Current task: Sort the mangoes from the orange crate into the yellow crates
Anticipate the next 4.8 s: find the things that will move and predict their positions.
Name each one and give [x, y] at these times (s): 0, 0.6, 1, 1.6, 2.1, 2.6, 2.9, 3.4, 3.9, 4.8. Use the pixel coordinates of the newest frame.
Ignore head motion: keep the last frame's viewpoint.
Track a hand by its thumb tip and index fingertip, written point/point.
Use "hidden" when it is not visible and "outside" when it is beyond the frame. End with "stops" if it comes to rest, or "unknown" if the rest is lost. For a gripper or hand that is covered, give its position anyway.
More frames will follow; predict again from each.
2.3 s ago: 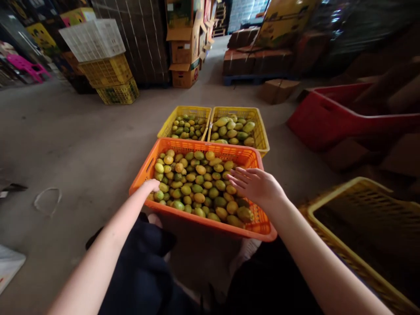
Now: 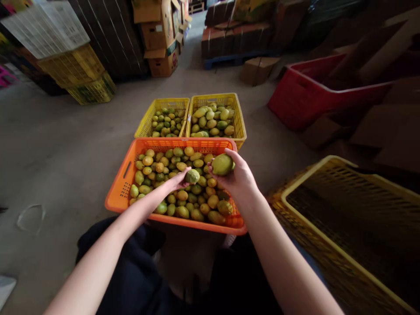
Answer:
light green mango: [192, 177] [169, 170] [167, 173] [157, 173] [160, 173] [156, 168] [161, 169] [162, 164] [166, 161] [162, 163]
olive-green mango: [222, 164] [197, 174] [190, 175] [181, 177] [182, 177] [185, 164] [184, 166] [183, 165] [188, 166] [189, 170]
left hand: [189, 164]/[193, 170] [161, 160]/[172, 163] [159, 161]/[169, 161] [151, 163]/[162, 166] [152, 164]/[166, 169] [166, 176]/[153, 158] [171, 180]/[156, 159] [158, 171]/[157, 159] [156, 164]/[165, 157] [154, 160]/[165, 159]
right hand: [223, 150]/[223, 153] [199, 161]/[196, 161] [193, 161]/[189, 162] [182, 168]/[178, 171] [183, 166]/[178, 174] [177, 174]/[188, 154] [178, 174]/[191, 160] [188, 168]/[188, 160] [195, 163]/[192, 160] [192, 162]/[190, 161]

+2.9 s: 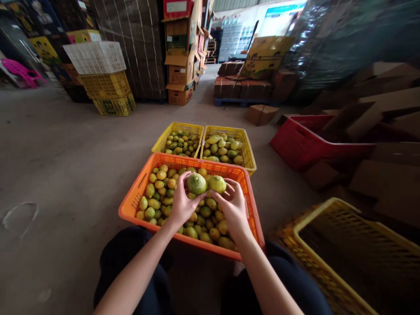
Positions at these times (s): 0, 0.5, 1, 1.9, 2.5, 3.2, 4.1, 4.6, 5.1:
light green mango: [196, 184] [198, 179] [198, 177] [194, 178] [190, 179] [189, 179] [195, 185] [198, 181] [203, 186]
left hand: [206, 195]/[192, 174] [195, 185]/[192, 174] [190, 178]/[196, 173] [187, 175]/[196, 175] [185, 176]/[195, 174] [185, 174]/[196, 178] [189, 176]/[200, 183] [207, 196]/[194, 173] [208, 201]/[201, 176]
right hand: [212, 190]/[222, 180] [225, 186]/[223, 179] [230, 183]/[225, 180] [226, 182]/[221, 181] [225, 183]/[219, 182] [220, 186]/[215, 183] [219, 184]/[216, 189] [214, 195]/[230, 182] unknown

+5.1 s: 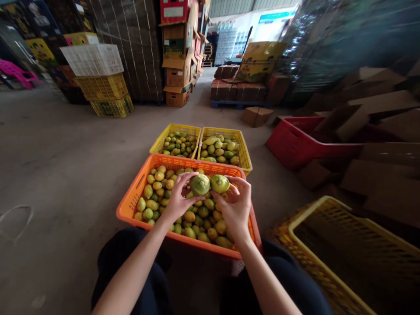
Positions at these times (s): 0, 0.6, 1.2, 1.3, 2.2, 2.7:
light green mango: [199, 185] [195, 178] [194, 181] [195, 181] [190, 184] [175, 180]
olive-green mango: [218, 184] [216, 182] [214, 187] [212, 188] [211, 193] [192, 175]
left hand: [205, 200]/[198, 175] [188, 182]/[186, 173] [192, 182]/[193, 177] [191, 181]/[192, 179] [188, 176]/[192, 176] [170, 171]/[177, 175]

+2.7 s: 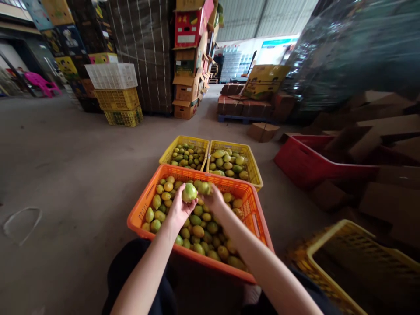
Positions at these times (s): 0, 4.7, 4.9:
left hand: [185, 184]/[191, 188] [215, 196]/[208, 194] [223, 208]/[211, 202]
right hand: [210, 178]/[204, 180] [238, 201]/[235, 200] [241, 198]/[238, 197]

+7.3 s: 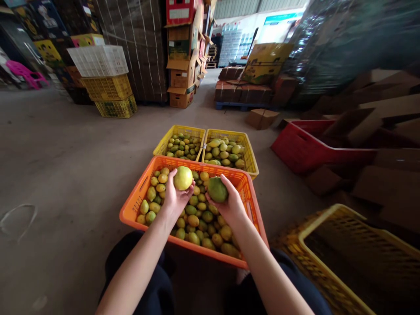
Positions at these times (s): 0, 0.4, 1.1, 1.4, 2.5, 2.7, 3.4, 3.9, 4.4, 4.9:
yellow mango: [183, 179] [191, 181] [188, 193] [192, 199] [189, 183] [191, 183] [195, 175] [187, 173] [182, 178] [183, 180]
dark green mango: [217, 189] [217, 190] [220, 196] [217, 201] [212, 190] [212, 189] [217, 180] [216, 179] [218, 185] [215, 186]
left hand: [178, 170]/[187, 173] [183, 174]/[191, 171] [185, 178]/[192, 181] [188, 180]/[198, 188] [183, 175]/[196, 180] [188, 175]/[192, 178] [203, 184]/[190, 166] [180, 171]/[188, 165] [175, 169]/[187, 171] [179, 170]/[188, 173]
right hand: [218, 175]/[215, 180] [220, 177]/[214, 181] [222, 178]/[216, 187] [219, 182]/[213, 191] [217, 183]/[207, 185] [216, 182]/[211, 183] [212, 185]/[224, 175] [226, 177]/[224, 175] [224, 174]/[217, 176] [219, 175]/[215, 178]

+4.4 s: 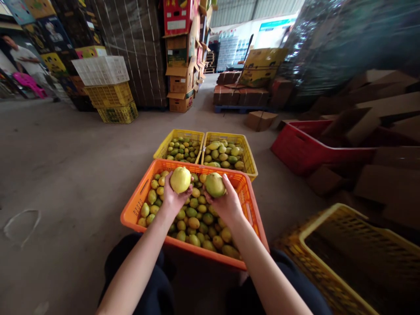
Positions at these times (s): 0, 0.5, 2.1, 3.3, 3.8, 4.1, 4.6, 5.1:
yellow mango: [180, 179] [181, 181] [165, 181] hidden hidden hidden hidden hidden
left hand: [173, 171]/[184, 172] [177, 171]/[186, 175] [159, 175]/[166, 174] unknown

